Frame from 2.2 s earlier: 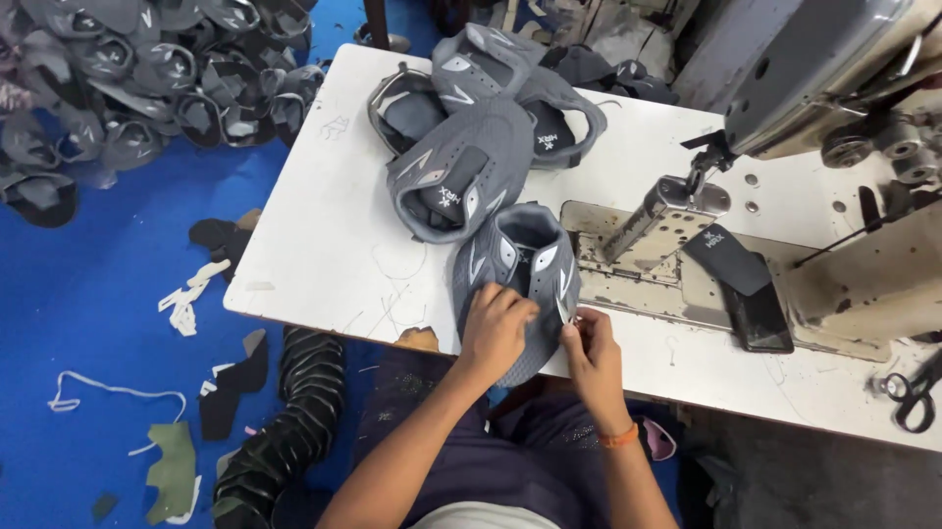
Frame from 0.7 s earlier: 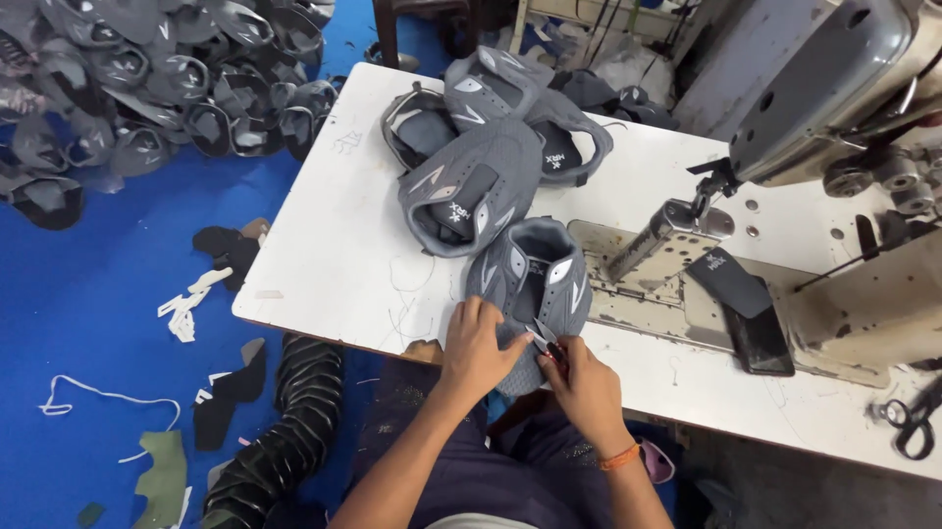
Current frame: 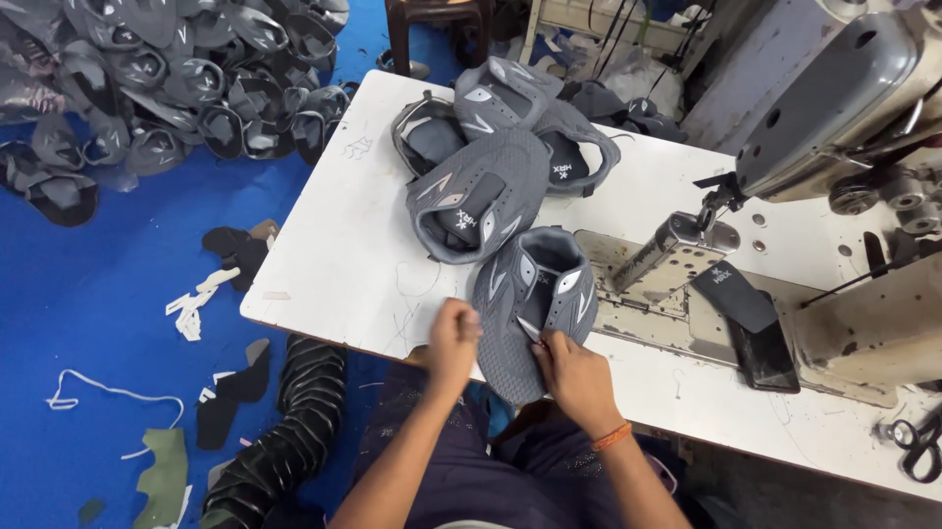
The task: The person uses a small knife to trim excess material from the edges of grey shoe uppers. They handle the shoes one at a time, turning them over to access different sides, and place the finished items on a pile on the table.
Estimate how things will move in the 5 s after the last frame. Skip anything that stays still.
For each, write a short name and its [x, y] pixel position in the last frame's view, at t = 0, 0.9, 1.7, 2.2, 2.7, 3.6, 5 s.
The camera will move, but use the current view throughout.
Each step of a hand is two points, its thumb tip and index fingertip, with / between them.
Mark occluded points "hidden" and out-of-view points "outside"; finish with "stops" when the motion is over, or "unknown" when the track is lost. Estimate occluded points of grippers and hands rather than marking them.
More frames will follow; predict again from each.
red-handled thread snips: [534, 335] [567, 328] [539, 340] [540, 340] [540, 346] [538, 338] [586, 335]
grey shoe upper: [533, 309] [537, 306] [540, 301] [542, 302] [541, 301] [540, 298] [508, 320]
left hand: [480, 315]/[475, 318] [522, 329]/[517, 317] [517, 319]/[509, 319] [505, 328]/[521, 308] [508, 319]/[533, 306] [461, 292]/[459, 292] [509, 386]/[518, 384]
right hand: [534, 349]/[547, 342] [561, 341]/[581, 327] [542, 351]/[558, 339] [541, 354]/[558, 348] [540, 357]/[558, 349] [540, 351]/[557, 341] [566, 338]/[584, 325]

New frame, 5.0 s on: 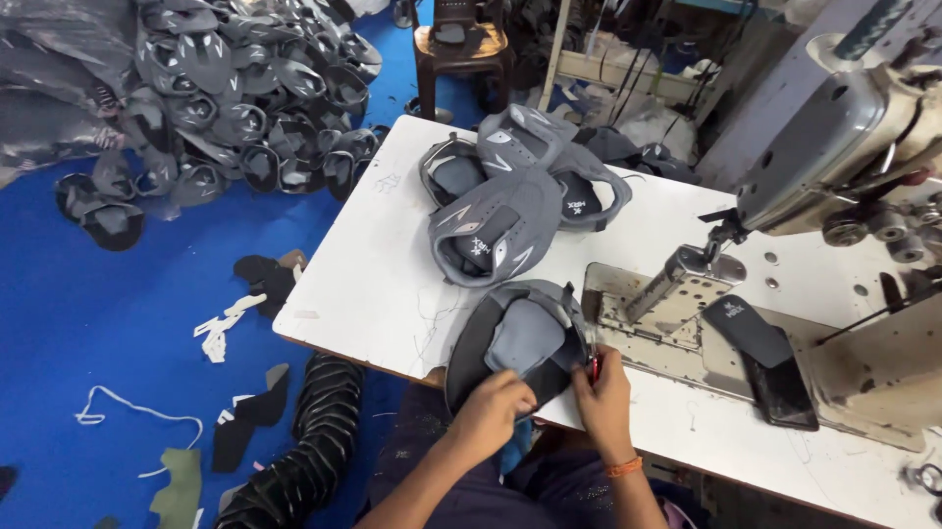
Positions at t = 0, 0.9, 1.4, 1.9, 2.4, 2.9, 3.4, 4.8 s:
red-handled thread snips: [595, 363] [538, 377] [554, 372] [535, 382] [532, 378] [528, 371] [532, 375] [534, 384]
left hand: [519, 409]/[527, 408] [510, 361]/[502, 361] [514, 375]/[514, 372] [516, 366]/[510, 364] [513, 368]/[508, 364] [515, 366]/[507, 364] [507, 361]/[503, 358] [509, 371]/[509, 366]
right hand: [576, 365]/[593, 353] [535, 393]/[553, 382] [548, 384]/[566, 379] [535, 399]/[552, 387] [534, 391]/[550, 386] [527, 385]/[546, 378] [530, 388]/[549, 385] [533, 399]/[554, 389]

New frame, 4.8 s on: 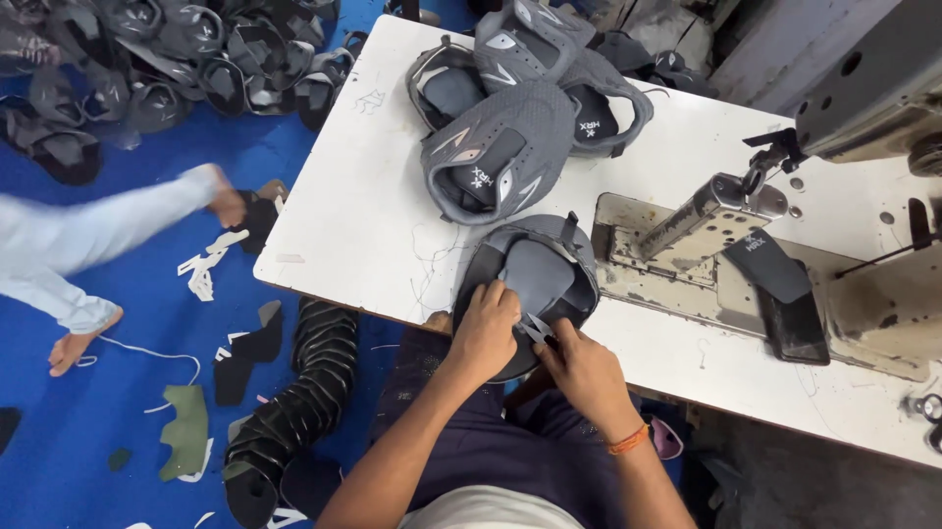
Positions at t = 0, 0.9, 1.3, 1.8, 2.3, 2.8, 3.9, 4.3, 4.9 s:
red-handled thread snips: [539, 331] [537, 333] [535, 332] [534, 328] [534, 325] [567, 321] [531, 328] [528, 324] [535, 331]
right hand: [537, 346]/[560, 336] [536, 352]/[557, 340] [531, 348]/[556, 339] [532, 344]/[555, 332] [533, 341]/[556, 331] [561, 335]/[577, 329] [528, 344]/[551, 336] [529, 338]/[548, 336] [537, 350]/[554, 341]

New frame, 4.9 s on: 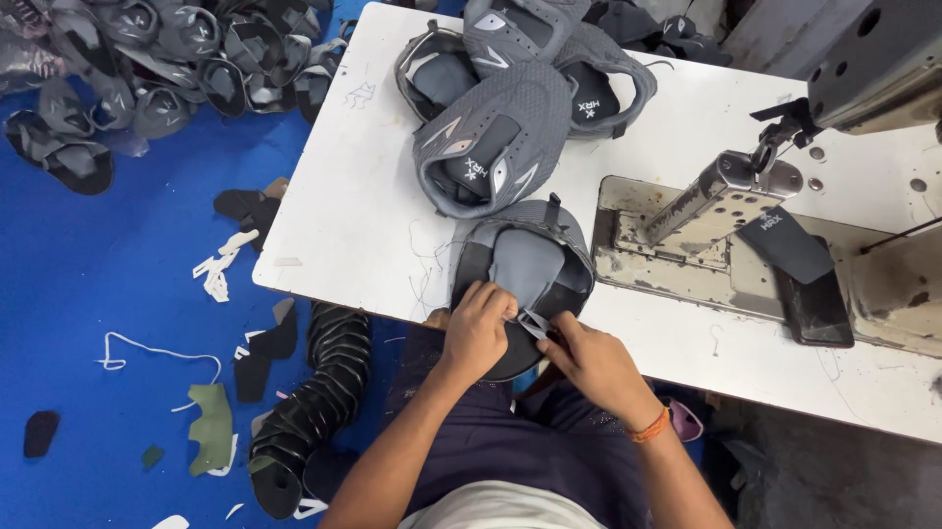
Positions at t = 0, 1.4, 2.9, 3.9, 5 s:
red-handled thread snips: [537, 325] [581, 316] [518, 318] [542, 303] [613, 297]
grey shoe upper: [523, 282] [520, 284] [528, 296] [520, 290] [533, 302]
left hand: [498, 315]/[506, 311] [523, 322]/[522, 317] [489, 284]/[482, 286] [465, 274]/[436, 237] [453, 365]/[487, 362]
right hand: [540, 345]/[558, 334] [588, 314]/[580, 312] [513, 332]/[534, 313] [536, 311]/[542, 308] [591, 299]/[608, 293]

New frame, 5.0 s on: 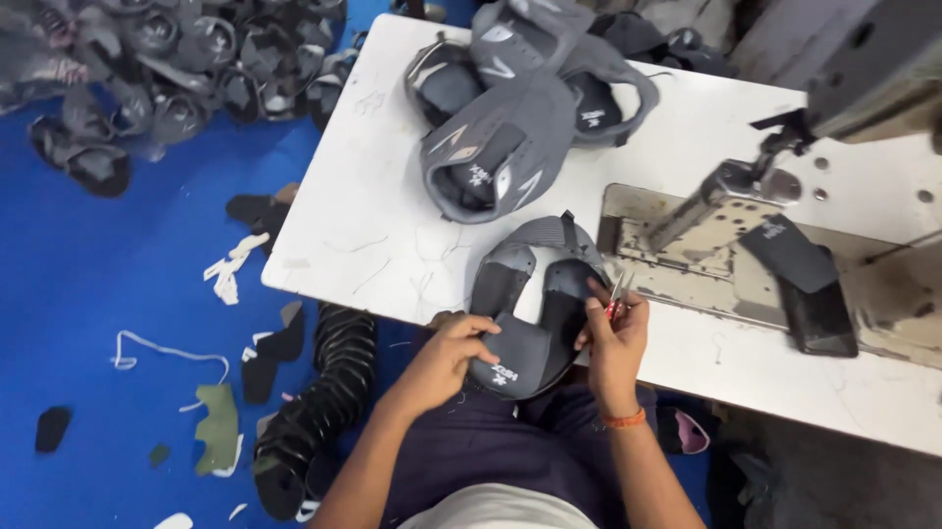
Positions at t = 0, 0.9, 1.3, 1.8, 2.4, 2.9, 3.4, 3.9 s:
red-handled thread snips: [617, 300] [601, 319] [617, 321] hidden hidden [631, 316] [630, 310] [651, 316]
grey shoe upper: [537, 304] [539, 307] [536, 310] [541, 298] outside hidden hidden hidden
grey shoe upper: [497, 148] [497, 148] [497, 148] [497, 148] [497, 148] [480, 185] [502, 258] [572, 271]
grey shoe upper with black lining: [445, 82] [445, 82] [445, 82] [445, 82] [445, 82] [445, 82] [445, 82] [432, 154]
grey shoe upper: [527, 37] [527, 37] [527, 37] [527, 37] [527, 37] [515, 73] [498, 138] [516, 153]
grey shoe upper: [611, 97] [611, 97] [611, 97] [611, 97] [611, 97] [581, 112] [554, 197] [397, 106]
left hand: [458, 366]/[491, 363] [514, 304]/[508, 279] [477, 273]/[479, 277] [537, 363]/[545, 333] [335, 69]/[335, 71] [451, 237]/[430, 215] [527, 380]/[528, 336] [427, 185]/[394, 167]
right hand: [595, 302]/[612, 296] [576, 325]/[594, 312] [594, 323]/[608, 311] [645, 310]/[636, 313] unknown

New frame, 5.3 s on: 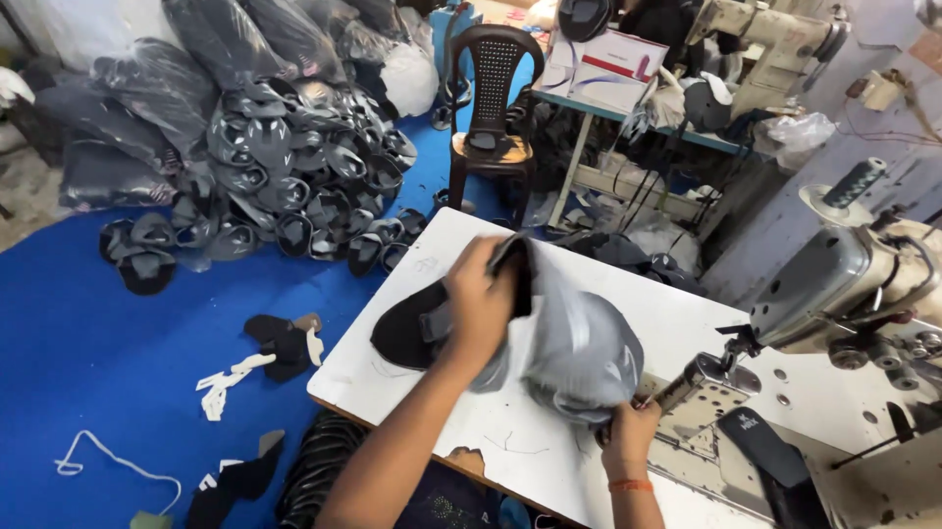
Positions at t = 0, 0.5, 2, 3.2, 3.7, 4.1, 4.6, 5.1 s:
red-handled thread snips: [642, 403] [670, 487] [567, 357] [563, 444] [526, 416] [518, 413] [517, 412] [527, 411]
grey shoe upper: [581, 345] [646, 358] [602, 323] stops
grey shoe upper with black lining: [419, 326] [419, 326] [481, 393] [518, 383] [496, 379] [491, 377] [494, 380] [501, 378]
left hand: [512, 259]/[511, 239] [572, 360]/[579, 357] [427, 379]/[430, 359] [523, 388]/[521, 390] [505, 377]/[502, 380] [505, 376]/[501, 382] [508, 379]/[505, 385] [477, 384]/[473, 368]
right hand: [611, 382]/[631, 388] [645, 473]/[648, 476] [573, 365]/[576, 342] [561, 460]/[571, 433] [526, 429]/[548, 427] [519, 424]/[540, 423] stops

